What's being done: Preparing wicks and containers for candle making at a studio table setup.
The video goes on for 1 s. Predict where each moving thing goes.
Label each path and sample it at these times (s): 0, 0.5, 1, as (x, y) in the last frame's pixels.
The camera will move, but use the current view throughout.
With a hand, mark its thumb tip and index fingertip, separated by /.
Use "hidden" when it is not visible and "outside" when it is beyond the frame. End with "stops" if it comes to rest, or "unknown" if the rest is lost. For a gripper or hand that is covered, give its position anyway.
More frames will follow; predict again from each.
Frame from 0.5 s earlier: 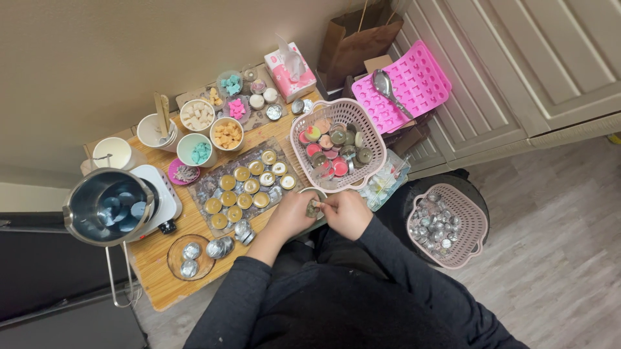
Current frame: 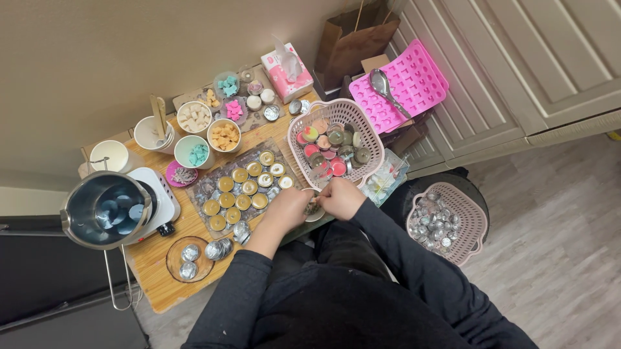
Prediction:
left hand: (303, 213)/(307, 201) (311, 202)/(309, 201) (303, 201)/(304, 199)
right hand: (319, 201)/(322, 203) (322, 202)/(322, 204) (331, 203)/(333, 201)

